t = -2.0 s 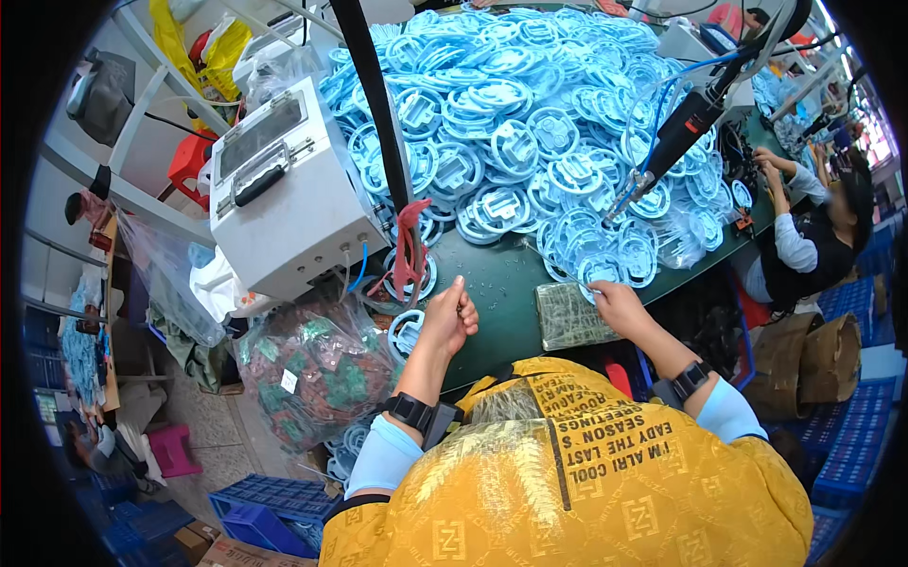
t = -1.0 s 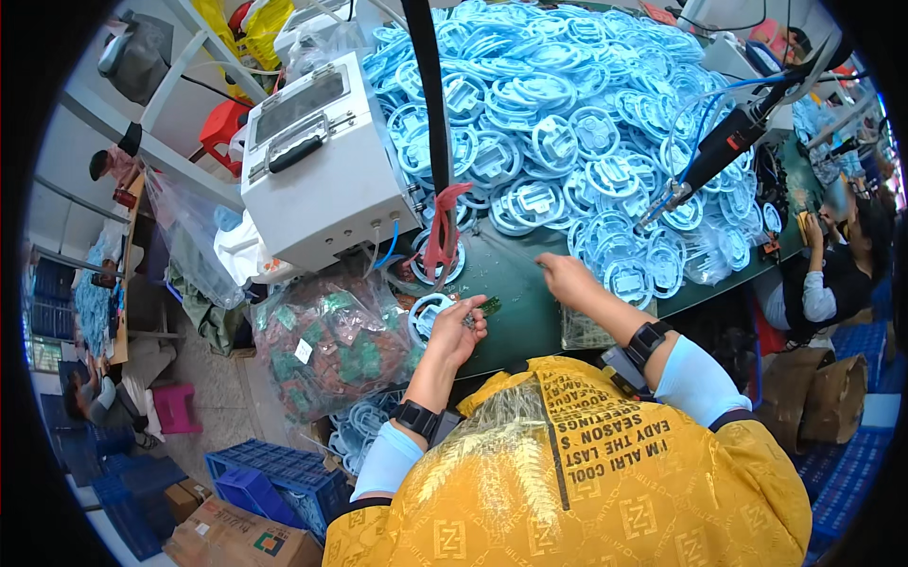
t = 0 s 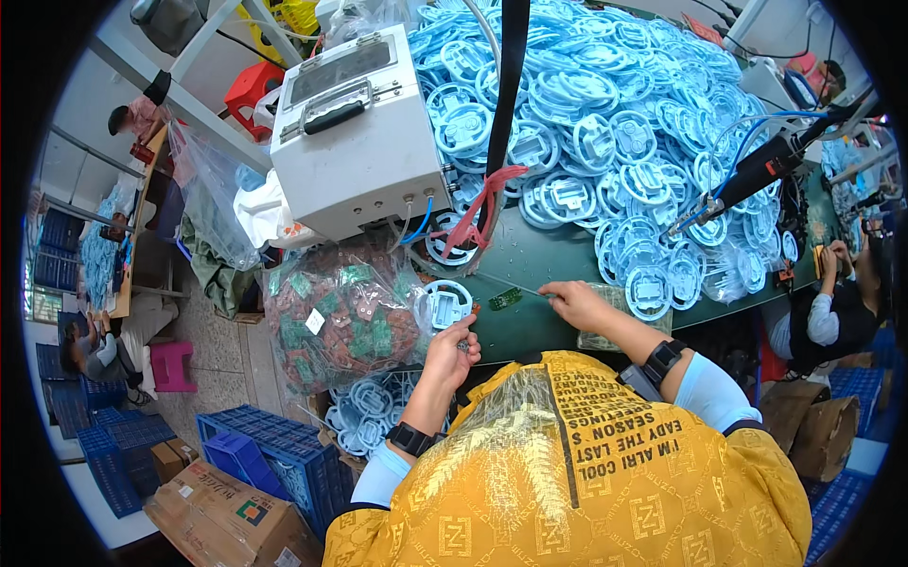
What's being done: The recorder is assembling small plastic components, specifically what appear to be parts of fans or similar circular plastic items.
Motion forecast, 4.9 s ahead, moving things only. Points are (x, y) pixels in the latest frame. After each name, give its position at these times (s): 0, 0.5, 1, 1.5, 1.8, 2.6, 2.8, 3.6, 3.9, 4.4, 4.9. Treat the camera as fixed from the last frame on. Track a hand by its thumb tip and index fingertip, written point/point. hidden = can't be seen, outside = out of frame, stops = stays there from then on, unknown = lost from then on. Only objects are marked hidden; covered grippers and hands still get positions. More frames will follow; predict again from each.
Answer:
thin metal magnetic rod: (516, 286) (566, 306) (578, 278) (581, 288) (591, 287) (575, 282) (528, 272) (595, 308) (604, 270) (578, 292) (574, 282)
handful of small screws: (464, 344) (500, 287) hidden hidden hidden (487, 332) (489, 331) (508, 341) (514, 335) (523, 293) (525, 277)
left hand: (467, 330)/(473, 315) (482, 259)/(512, 268) (525, 217)/(537, 239) (528, 225)/(528, 247) (496, 250)/(500, 270) (493, 309)/(506, 308) (495, 313)/(508, 308) (517, 328)/(532, 323) (524, 320)/(536, 316) (515, 258)/(539, 276) (523, 236)/(529, 258)
right hand: (556, 299)/(544, 291) (612, 320)/(595, 321) (618, 311)/(612, 296) (624, 321)/(617, 306) (635, 314)/(623, 301) (610, 294)/(603, 289) (569, 286)/(564, 280) (643, 302)/(631, 301) (641, 263)/(643, 264) (632, 300)/(621, 290) (629, 317)/(616, 295)

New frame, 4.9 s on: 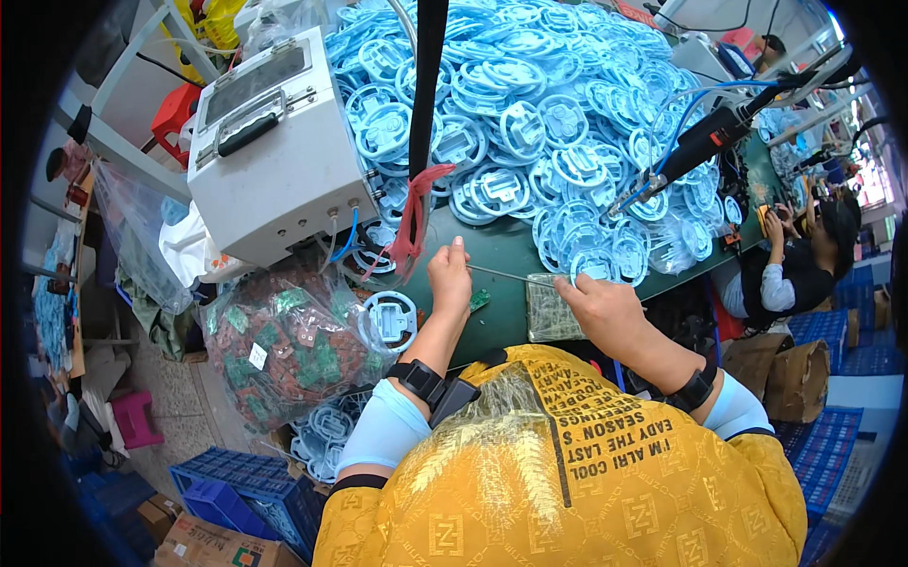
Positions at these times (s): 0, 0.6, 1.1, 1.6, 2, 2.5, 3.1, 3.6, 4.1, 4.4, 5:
thin metal magnetic rod: (516, 276) (518, 280) (524, 300) (507, 275) (492, 255) (452, 255) (461, 244) (458, 260) (466, 288) (429, 314) (484, 254)
handful of small screws: (464, 277) (464, 256) (464, 277) (431, 342) (421, 366) (399, 393) (394, 407) (385, 424) (402, 391) (406, 388) (415, 380)
light blue plastic ring with solid centre: (376, 248) (376, 248) (376, 248) (376, 248) (376, 248) (376, 248) (376, 248) (413, 309) (464, 304) (483, 298) (483, 298)
small green circuit board: (480, 301) (480, 301) (480, 301) (480, 301) (480, 301) (480, 301) (480, 301) (480, 301) (496, 299) (502, 299) (517, 300)
small brown circuit board: hidden hidden hidden hidden hidden hidden hidden hidden hidden (415, 347) (434, 350)
small brown circuit board: hidden hidden hidden hidden hidden hidden hidden hidden hidden (423, 335) (456, 339)
left hand: (458, 236)/(466, 257) (446, 227)/(460, 247) (444, 241)/(453, 264) (424, 313)/(430, 335) (416, 336)/(423, 358) (390, 365)/(401, 384) (383, 379)/(394, 398) (372, 396)/(385, 414) (395, 366)/(404, 384) (400, 353)/(407, 371) (409, 346)/(420, 366)
right hand: (579, 304)/(562, 284) (567, 308)/(559, 297) (580, 318)/(567, 319) (582, 265)/(585, 266) (538, 251)/(530, 248) (474, 260)/(464, 251) (492, 250)/(481, 244) (484, 255)/(473, 252) (496, 278)/(485, 277) (465, 306)/(452, 304) (531, 262)/(520, 255)

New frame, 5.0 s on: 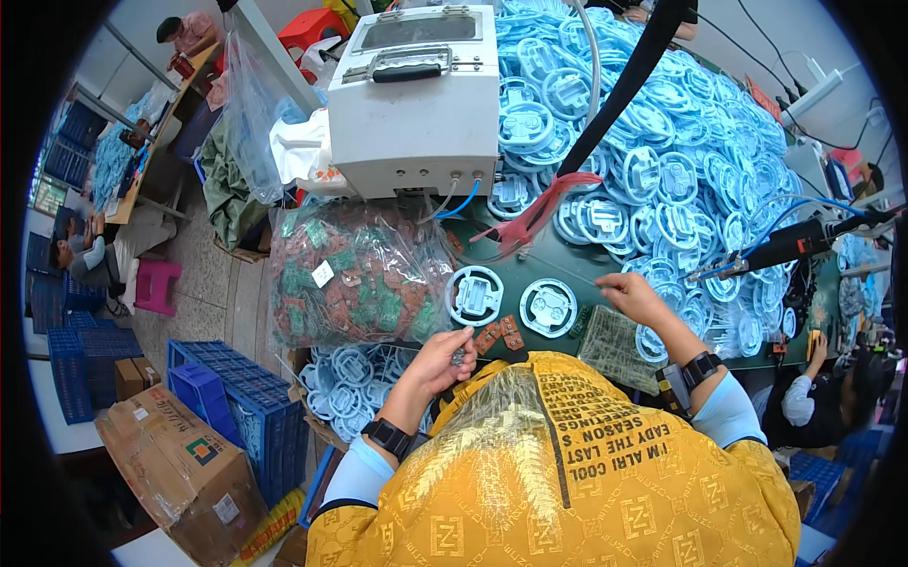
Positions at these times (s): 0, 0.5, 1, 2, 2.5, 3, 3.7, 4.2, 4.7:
thin metal magnetic rod: (565, 271) (569, 314) (598, 300) (596, 317) (591, 306) (588, 328) (582, 295) (578, 285) hidden
handful of small screws: (458, 357) (511, 295) (529, 285) (568, 264) (558, 258) (546, 278) (514, 292) (381, 322) hidden
hinged machine lid with window: (418, 30) (418, 30) (418, 30) (418, 30) (418, 30) (418, 30) (418, 30) (418, 30) (424, 11)
left hand: (467, 325)/(469, 347) (509, 267)/(526, 281) (577, 239)/(568, 258) (566, 231)/(571, 259) (551, 223)/(552, 250) (544, 244)/(540, 270) (525, 260)/(519, 284) (375, 281)/(391, 307) (314, 96)/(327, 117)
right hand: (603, 295)/(595, 285) (614, 337)/(601, 338) (626, 346)/(627, 329) (623, 356)/(607, 366) (613, 348)/(616, 337) (613, 361)/(597, 369) (617, 332)/(611, 339) (560, 151)/(557, 133) (472, 25)/(472, 18)

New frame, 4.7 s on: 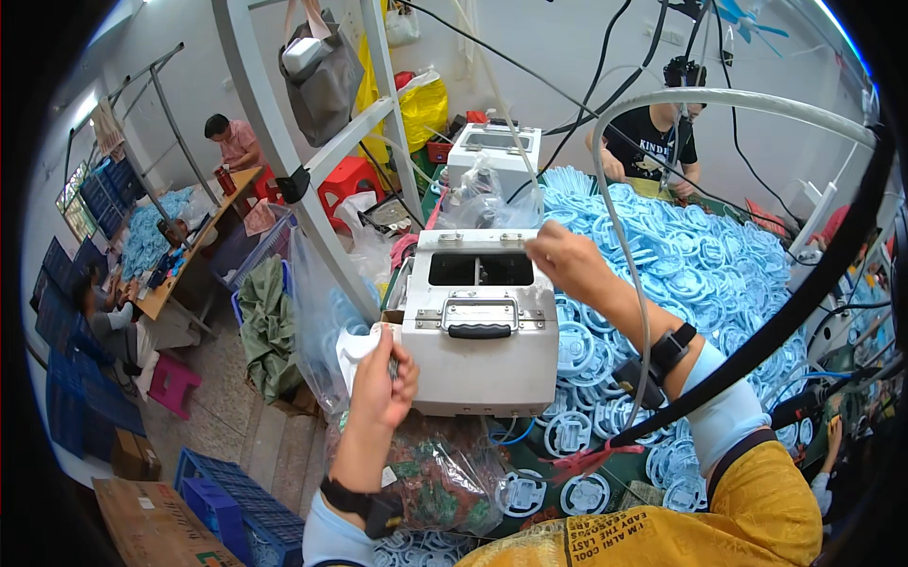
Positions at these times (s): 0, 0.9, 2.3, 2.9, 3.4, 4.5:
thin metal magnetic rod: hidden hidden (611, 467) (626, 483) stops
hinged machine lid with window: (480, 240) (469, 246) (481, 270) stops
left hand: (382, 330)/(397, 354) (482, 287)/(477, 270) (553, 529)/(557, 505) (524, 519)/(519, 493) (533, 509)/(518, 483) (556, 505)/(546, 482)
right hand: (526, 262)/(525, 252) (526, 248)/(524, 243) (620, 514)/(620, 488) outside outside (632, 550)/(632, 546)

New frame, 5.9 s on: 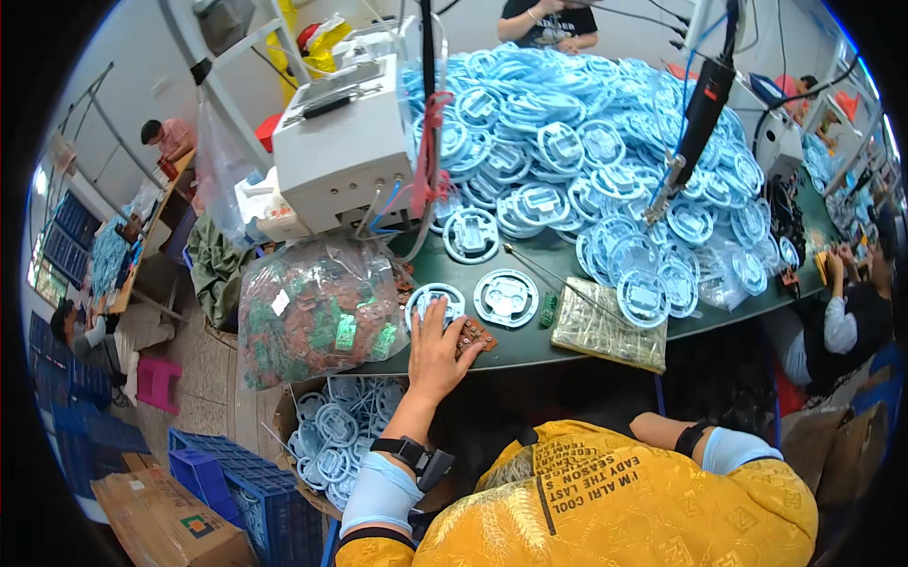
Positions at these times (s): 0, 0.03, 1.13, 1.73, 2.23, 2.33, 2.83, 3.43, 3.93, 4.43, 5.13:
light blue plastic ring with solid centre: (506, 298) (506, 298) (506, 298) (506, 298) (506, 298) (506, 298) (506, 298) (506, 298) (506, 298) (508, 280) (519, 265)
right hand: (632, 439)/(631, 437) (632, 439)/(631, 437) (626, 443)/(625, 441) (625, 444)/(624, 441) (625, 443)/(625, 441) (627, 442)/(626, 441) (629, 443)/(629, 442) (623, 454)/(620, 450) (673, 410)/(665, 411) (531, 312)/(521, 286) (522, 342)/(506, 321)

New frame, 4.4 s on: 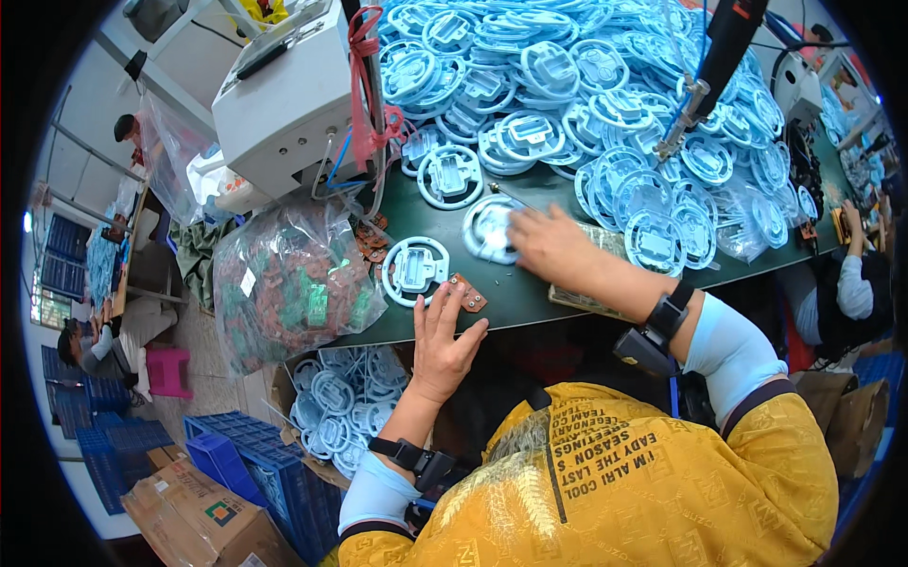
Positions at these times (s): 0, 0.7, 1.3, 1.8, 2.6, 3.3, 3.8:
light blue plastic ring with slotted centre: (416, 271) (416, 271) (416, 271) (416, 271) (444, 250) (466, 234) (469, 240)
light blue plastic ring with solid centre: (495, 228) (511, 212) stops
clear bag of circuit boards: (295, 282) (295, 282) (295, 282) (295, 282) (297, 288) (286, 285) (275, 279)
left hand: (476, 333)/(484, 321) (494, 336)/(512, 333) (477, 320)/(491, 314) (415, 230)/(411, 207) (386, 326)/(355, 295) (316, 284)/(312, 283) (273, 279)/(274, 284)
right hand: (525, 262)/(511, 233) (515, 297)/(497, 274) (511, 284)/(503, 270) (486, 293)/(473, 268) (435, 258)/(408, 228) (461, 283)/(438, 262) (462, 290)/(441, 271)

